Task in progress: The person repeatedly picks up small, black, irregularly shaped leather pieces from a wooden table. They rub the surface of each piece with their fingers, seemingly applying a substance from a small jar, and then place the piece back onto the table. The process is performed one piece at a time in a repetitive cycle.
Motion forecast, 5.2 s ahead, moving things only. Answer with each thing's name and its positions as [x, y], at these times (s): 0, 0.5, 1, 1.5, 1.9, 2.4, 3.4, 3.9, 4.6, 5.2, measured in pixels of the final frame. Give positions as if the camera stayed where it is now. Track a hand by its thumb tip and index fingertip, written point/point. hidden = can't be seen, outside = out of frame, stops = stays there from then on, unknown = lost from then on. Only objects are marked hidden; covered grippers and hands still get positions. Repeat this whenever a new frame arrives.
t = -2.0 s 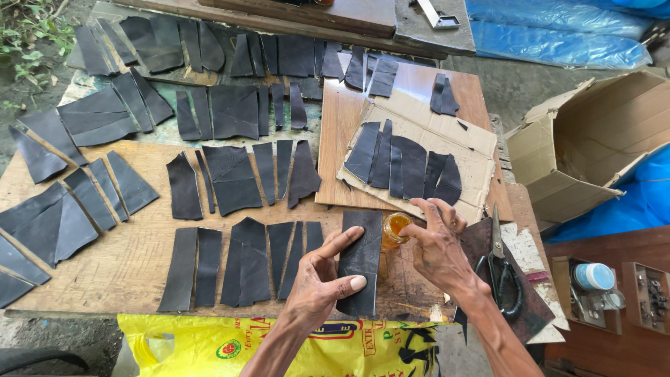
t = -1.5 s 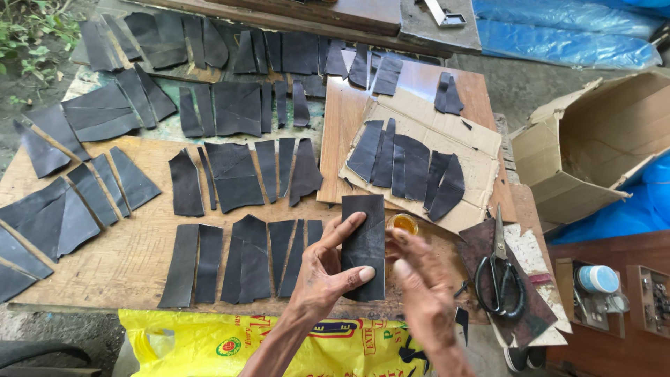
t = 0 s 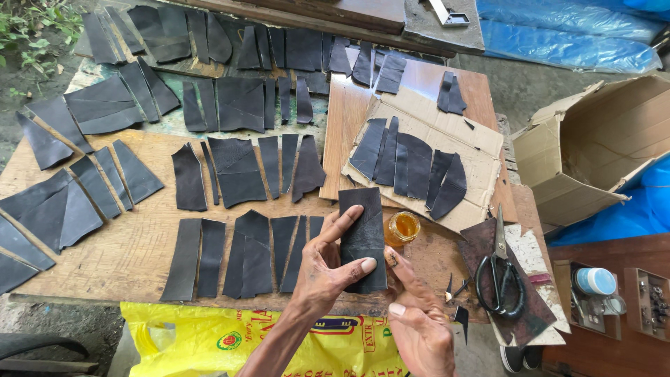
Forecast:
wide rectangular black leather piece: [362, 240] [355, 234] [359, 239] [378, 270] [383, 246] [441, 113] [422, 92] [419, 84] stops
narrow black leather strip: [445, 91] [445, 91] [445, 91] [445, 91] [445, 91] [445, 91] [445, 91] [455, 84] [478, 59] [357, 227]
tapered jagged black leather piece: [456, 96] [456, 96] [456, 96] [456, 96] [456, 96] [456, 96] [456, 96] [460, 103] [482, 117] [468, 136]
left hand: [375, 267]/[362, 208] [371, 257]/[352, 203] [371, 264]/[358, 210] [378, 299]/[382, 236] [373, 240]/[360, 214] [429, 117]/[418, 113] [422, 107]/[416, 110] [462, 106]/[449, 103] [464, 87]/[457, 80] [353, 252]/[359, 225]
right hand: [398, 315]/[387, 254] [390, 325]/[385, 268] [406, 305]/[391, 275] [415, 253]/[428, 208] [403, 279]/[434, 229] [509, 146]/[549, 122] [454, 134]/[470, 101] [457, 115]/[486, 96] [485, 131]/[512, 113] [440, 251]/[419, 235]

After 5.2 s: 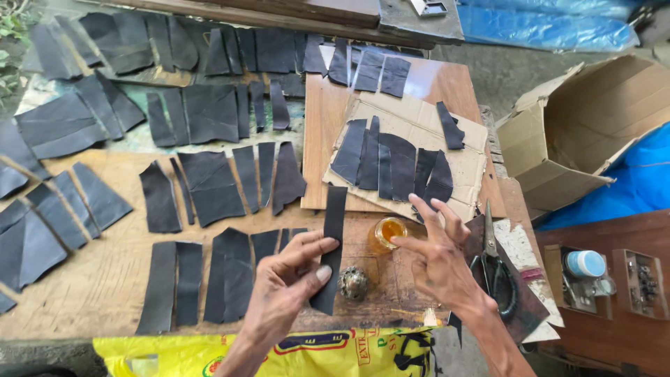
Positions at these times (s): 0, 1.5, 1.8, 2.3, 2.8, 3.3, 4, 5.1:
narrow black leather strip: [331, 249] [320, 324] [318, 335] [331, 348] [329, 338] [327, 339] [328, 328] [337, 319]
left hand: [330, 270]/[336, 242] [329, 320]/[332, 275] [331, 325]/[333, 272] [339, 343]/[346, 274] [337, 332]/[343, 265] [332, 334]/[342, 264] [335, 323]/[337, 257] [346, 320]/[340, 250]
right hand: [421, 258]/[399, 243] [396, 262]/[392, 254] [388, 265]/[392, 247] [366, 306]/[369, 259] [361, 332]/[356, 292] [358, 346]/[353, 312] [405, 260]/[401, 250] [367, 332]/[355, 287]

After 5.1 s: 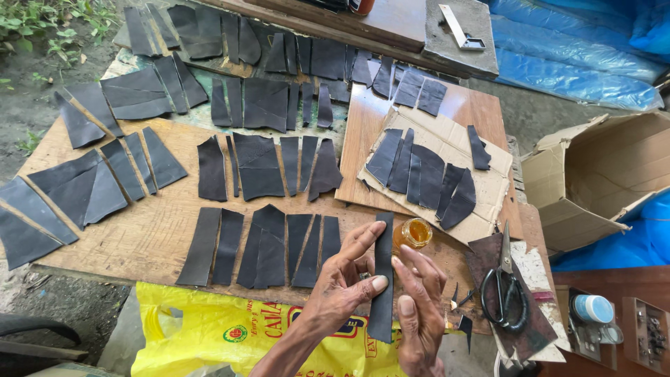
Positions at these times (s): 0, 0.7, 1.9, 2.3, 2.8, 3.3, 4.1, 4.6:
narrow black leather strip: [383, 276] [384, 281] [375, 267] [376, 254] [368, 247] [368, 246] [370, 246] [385, 275]
left hand: [387, 283]/[382, 226] [388, 289]/[387, 229] [380, 296]/[376, 229] [381, 290]/[371, 215] [377, 284]/[364, 208] [376, 281]/[363, 207] [375, 283]/[365, 209] [384, 311]/[387, 230]
right hand: [405, 296]/[396, 258] [403, 294]/[401, 253] [420, 250]/[417, 240] [403, 293]/[402, 253] [394, 308]/[387, 270] [390, 316]/[387, 283] [408, 326]/[390, 294] [406, 282]/[396, 246]

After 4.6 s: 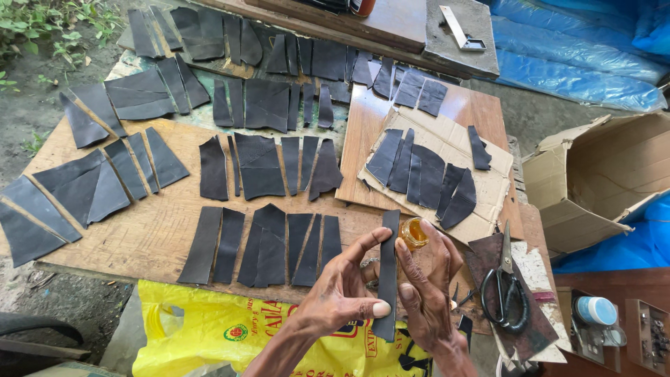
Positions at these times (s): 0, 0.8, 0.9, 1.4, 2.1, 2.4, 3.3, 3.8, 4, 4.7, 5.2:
narrow black leather strip: [387, 275] [364, 255] [357, 256] [361, 267] [384, 285] [387, 290] [383, 281] [383, 276] [383, 272] [381, 258] [373, 244]
left hand: [386, 310]/[389, 230] [353, 271]/[355, 242] [351, 269]/[350, 234] [365, 272]/[348, 229] [382, 302]/[385, 243] [386, 306]/[389, 245] [382, 297]/[382, 235] [384, 292]/[382, 228] [383, 288]/[379, 226] [385, 279]/[372, 212] [378, 267]/[360, 201]
right hand: [409, 282]/[398, 247] [440, 247]/[423, 239] [443, 249]/[426, 243] [437, 249]/[421, 241] [416, 264]/[423, 239] [406, 276]/[412, 244] [401, 290]/[399, 254] [399, 299]/[399, 269] [417, 311]/[410, 285] [407, 309]/[397, 265] [401, 313]/[391, 270]

